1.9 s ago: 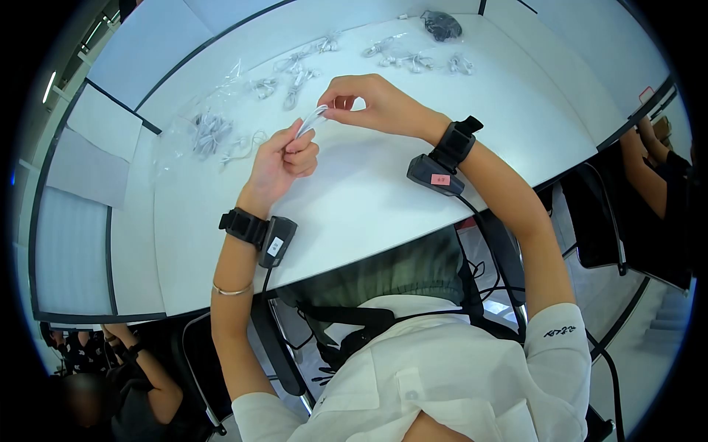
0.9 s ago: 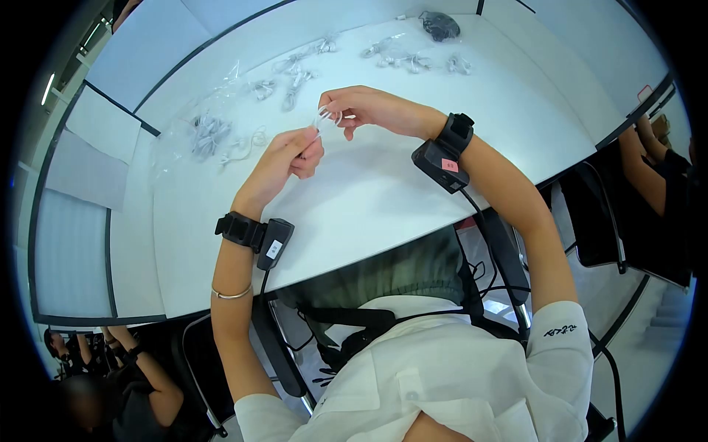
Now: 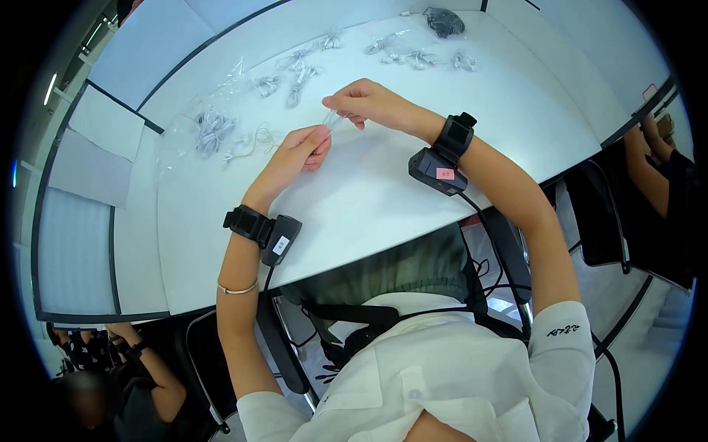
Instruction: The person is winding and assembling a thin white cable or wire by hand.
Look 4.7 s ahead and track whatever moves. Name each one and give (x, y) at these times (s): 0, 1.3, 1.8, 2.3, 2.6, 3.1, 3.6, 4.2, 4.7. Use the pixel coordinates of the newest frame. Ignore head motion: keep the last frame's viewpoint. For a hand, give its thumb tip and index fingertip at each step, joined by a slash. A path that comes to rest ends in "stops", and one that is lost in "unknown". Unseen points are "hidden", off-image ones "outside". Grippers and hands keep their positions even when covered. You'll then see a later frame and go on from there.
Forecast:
white earphone cable: (331, 120) (299, 103) (303, 105) (304, 106) (299, 106) (292, 106) (279, 132) (278, 137) (298, 132)
left hand: (326, 124)/(315, 152) (291, 107)/(290, 137) (295, 108)/(293, 136) (297, 109)/(293, 137) unknown

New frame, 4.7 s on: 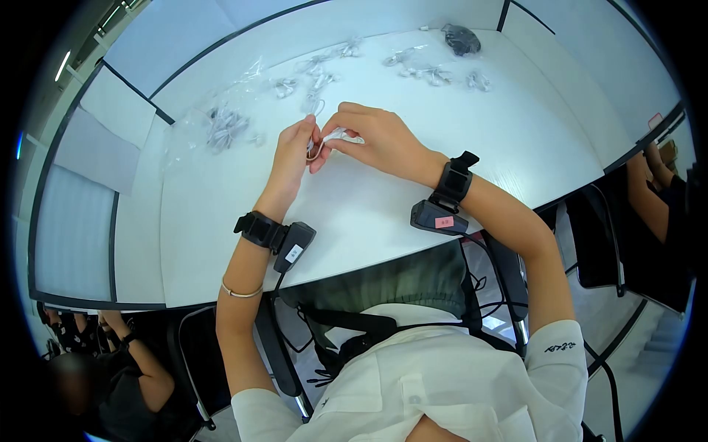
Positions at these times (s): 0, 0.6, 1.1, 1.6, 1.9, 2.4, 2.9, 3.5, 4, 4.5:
white earphone cable: (316, 138) (330, 127) (332, 122) (315, 108) (321, 114) (364, 159) (338, 131) (318, 107) (356, 131) (323, 107)
left hand: (311, 115)/(315, 140) (324, 119)/(337, 133) (323, 117)/(323, 146) (302, 110)/(295, 139) (307, 111)/(299, 142) (355, 163)/(326, 178) (334, 136)/(323, 163) (300, 104)/(298, 139) (342, 128)/(319, 158) (309, 106)/(301, 141)
right hand: (332, 145)/(328, 135) (335, 129)/(331, 122) (334, 130)/(334, 109) (350, 114)/(346, 109) (340, 133)/(339, 146) (356, 139)/(374, 148) (347, 127)/(353, 133) (343, 122)/(348, 132) (361, 96)/(363, 104) (344, 126)/(338, 103)

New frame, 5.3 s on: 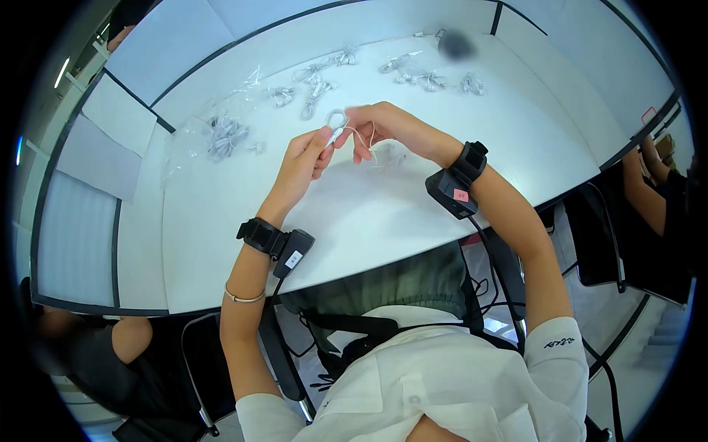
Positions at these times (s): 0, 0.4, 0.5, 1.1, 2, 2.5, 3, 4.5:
left hand: (327, 126)/(322, 157) (324, 125)/(328, 152) (326, 125)/(330, 151) (326, 125)/(337, 154) (323, 123)/(321, 153) (321, 121)/(317, 151) (322, 121)/(336, 151) (335, 133)/(325, 160)
right hand: (354, 110)/(349, 148) (346, 121)/(344, 148) (346, 120)/(347, 147) (340, 137)/(343, 148) (347, 122)/(350, 127) (352, 110)/(355, 120) (356, 104)/(357, 112) (342, 131)/(338, 135)

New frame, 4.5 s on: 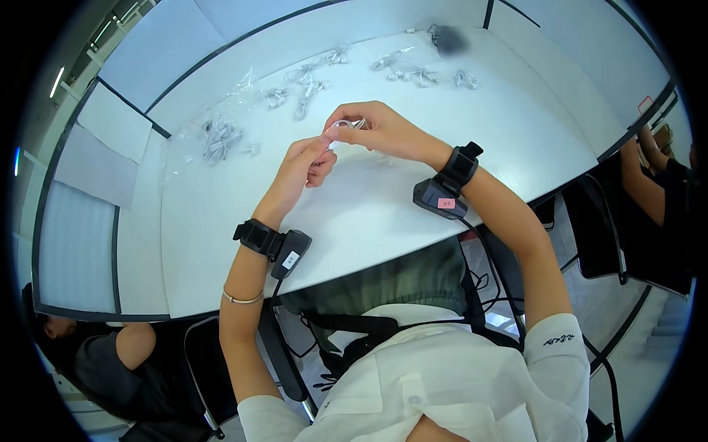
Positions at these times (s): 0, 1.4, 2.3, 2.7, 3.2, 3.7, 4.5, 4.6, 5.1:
white earphone cable: (337, 130) (316, 116) (417, 93) (382, 86) (372, 100) stops
left hand: (327, 132)/(318, 160) (303, 120)/(303, 145) (263, 121)/(279, 124) (255, 125)/(265, 128) (256, 125)/(266, 127) (287, 126)/(300, 127) (310, 132)/(317, 114) (315, 134)/(322, 115) (316, 136)/(320, 118)
right hand: (334, 131)/(330, 134) (345, 113)/(350, 128) (434, 45)/(420, 51) (486, 41)/(475, 40) (469, 36)/(486, 23) (327, 153)/(326, 138) (333, 136)/(332, 120) (333, 137)/(331, 118) (331, 139)/(335, 131)

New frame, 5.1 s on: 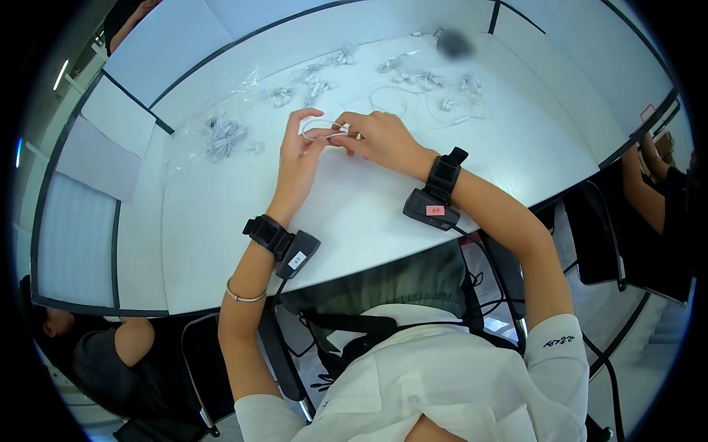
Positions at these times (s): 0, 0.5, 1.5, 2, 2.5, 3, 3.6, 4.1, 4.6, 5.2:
left hand: (322, 136)/(327, 118) (318, 132)/(314, 119) (307, 127)/(305, 113) (313, 125)/(314, 111) (323, 126)/(344, 133) (324, 127)/(337, 138) (306, 123)/(317, 139) (313, 126)/(325, 140) (319, 126)/(325, 146) (303, 124)/(313, 142)
right hand: (337, 140)/(340, 132) (336, 143)/(353, 142) (336, 143)/(343, 139) (338, 148)/(345, 152) (337, 152)/(343, 154) (334, 153)/(345, 162) (338, 159)/(339, 155) (337, 160)/(339, 166) (336, 161)/(336, 164) (339, 155)/(342, 150)

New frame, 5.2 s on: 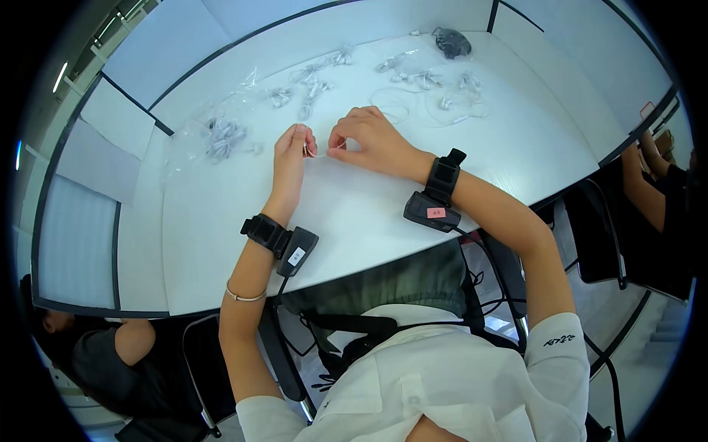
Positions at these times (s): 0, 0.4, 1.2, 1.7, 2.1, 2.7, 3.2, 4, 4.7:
white earphone cable: (374, 101) (376, 101) (339, 126) (341, 119) (342, 110) (334, 123) stops
left hand: (302, 124)/(311, 143) (323, 133)/(332, 148) (327, 134)/(333, 156) (321, 130)/(323, 152) (316, 127)/(318, 149) (322, 127)/(326, 148) stops
right hand: (337, 155)/(340, 150) (334, 158)/(339, 153) (341, 128)/(338, 121) (353, 120)/(353, 117) (357, 112)/(356, 108) (340, 130)/(341, 133) (344, 115)/(345, 119) (339, 124)/(328, 129) (338, 126)/(325, 127)

